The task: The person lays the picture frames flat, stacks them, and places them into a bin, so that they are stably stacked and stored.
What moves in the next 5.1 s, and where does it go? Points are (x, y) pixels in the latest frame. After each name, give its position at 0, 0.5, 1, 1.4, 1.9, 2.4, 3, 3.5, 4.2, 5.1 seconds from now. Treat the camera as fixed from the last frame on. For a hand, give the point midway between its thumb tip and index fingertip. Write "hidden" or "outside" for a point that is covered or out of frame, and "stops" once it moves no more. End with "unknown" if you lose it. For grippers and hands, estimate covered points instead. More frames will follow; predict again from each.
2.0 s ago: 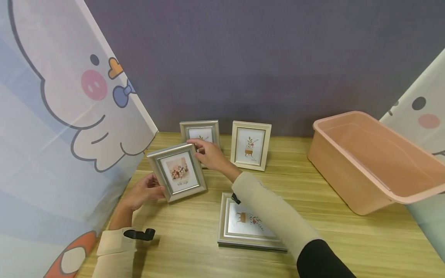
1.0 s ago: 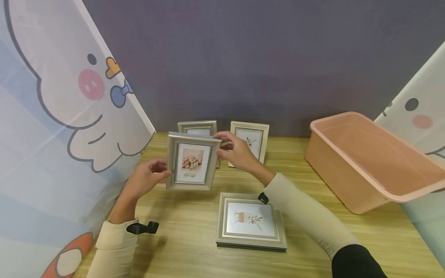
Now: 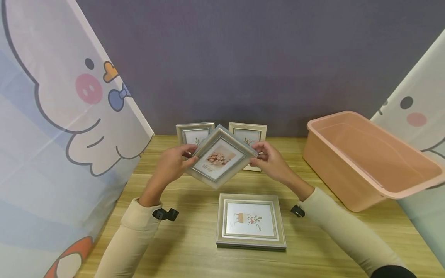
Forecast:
silver frame with pink bouquet picture: (219, 158) (226, 160) (235, 164) (240, 165) (242, 165) (243, 167) (244, 167) (249, 166) stops
left hand: (195, 154) (207, 148) (227, 149) (234, 151) (236, 151) (238, 152) (238, 153) (228, 151) (224, 153) (224, 145)
right hand: (251, 156) (258, 168) (264, 182) (265, 182) (273, 159) (271, 158) (272, 159) (280, 160) (284, 162) (284, 163)

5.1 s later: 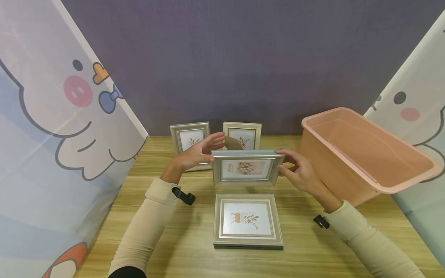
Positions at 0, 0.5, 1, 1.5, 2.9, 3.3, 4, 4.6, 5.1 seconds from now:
silver frame with pink bouquet picture: (247, 168) (246, 168) (247, 168) (248, 168) (248, 185) (247, 198) (248, 210) (248, 216) (247, 216)
left hand: (218, 145) (217, 146) (218, 148) (218, 155) (219, 165) (219, 176) (219, 188) (219, 194) (220, 194)
right hand: (279, 162) (278, 162) (279, 162) (280, 162) (278, 168) (274, 178) (272, 190) (271, 195) (271, 196)

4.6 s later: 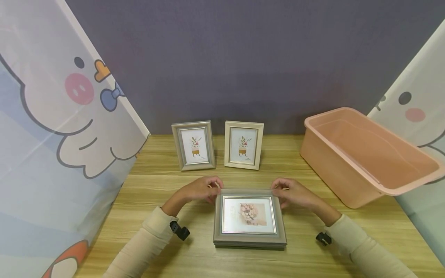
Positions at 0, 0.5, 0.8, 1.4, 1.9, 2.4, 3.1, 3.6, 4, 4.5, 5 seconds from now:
left hand: (221, 194) (221, 194) (221, 195) (219, 182) (222, 155) (225, 143) (224, 142) (222, 140) (222, 140) (225, 137) (228, 137)
right hand: (273, 195) (272, 196) (272, 196) (273, 191) (272, 161) (270, 135) (264, 128) (262, 128) (262, 128) (266, 126) (271, 128)

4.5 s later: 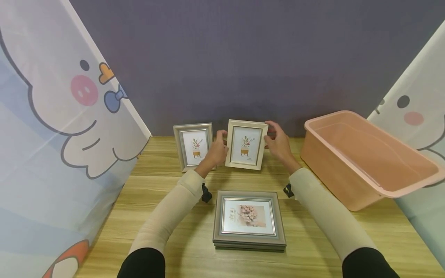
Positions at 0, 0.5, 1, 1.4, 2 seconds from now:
left hand: (226, 139) (229, 139) (231, 136) (235, 135) (241, 136)
right hand: (267, 128) (271, 131) (275, 137) (277, 148) (275, 159)

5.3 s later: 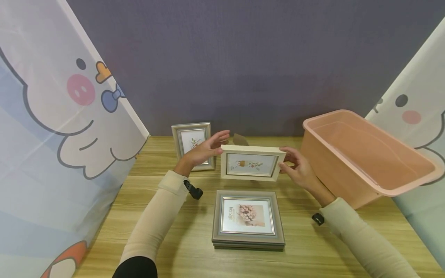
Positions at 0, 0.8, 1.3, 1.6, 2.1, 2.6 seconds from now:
cream frame with plant picture: (251, 163) (252, 163) (251, 162) (251, 162) (251, 162) (249, 173)
left hand: (225, 140) (224, 141) (225, 141) (225, 145) (224, 147) (222, 150)

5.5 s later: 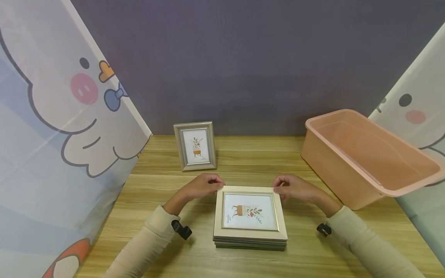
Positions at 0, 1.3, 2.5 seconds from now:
left hand: (222, 189) (177, 155) (177, 151)
right hand: (275, 193) (251, 135) (210, 121)

